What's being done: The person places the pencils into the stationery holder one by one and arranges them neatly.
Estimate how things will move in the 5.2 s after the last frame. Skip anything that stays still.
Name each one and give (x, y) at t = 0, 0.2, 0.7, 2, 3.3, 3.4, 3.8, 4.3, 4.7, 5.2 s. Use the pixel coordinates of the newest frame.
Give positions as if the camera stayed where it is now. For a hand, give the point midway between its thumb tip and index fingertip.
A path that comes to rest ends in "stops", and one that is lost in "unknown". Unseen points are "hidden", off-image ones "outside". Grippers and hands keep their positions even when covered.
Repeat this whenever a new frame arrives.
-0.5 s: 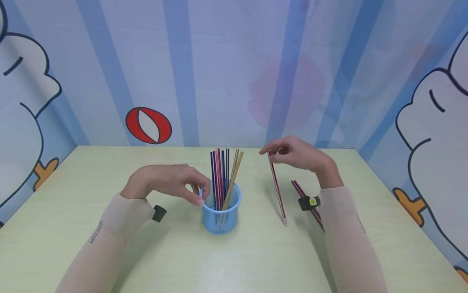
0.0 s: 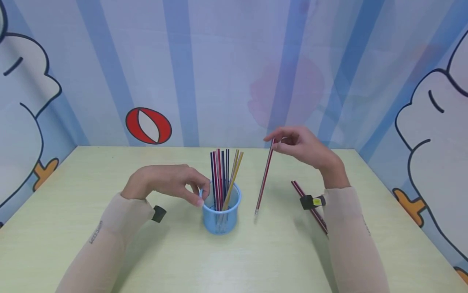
red striped pencil: (265, 177) (265, 175) (253, 163) (231, 185) stops
right hand: (267, 144) (269, 142) (272, 134) (243, 155) (282, 171) (284, 176) (284, 181) (282, 181) stops

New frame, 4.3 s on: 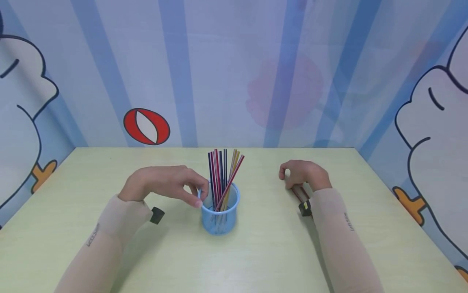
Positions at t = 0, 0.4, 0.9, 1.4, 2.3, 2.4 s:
red striped pencil: (305, 206) (303, 205) (302, 203) (302, 203) (294, 197) (294, 197)
right hand: (281, 180) (279, 180) (279, 179) (278, 180) (265, 170) (264, 168)

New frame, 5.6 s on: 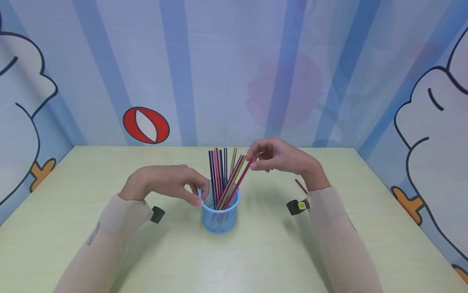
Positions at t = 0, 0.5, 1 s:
right hand: (249, 163) (253, 163) (260, 164)

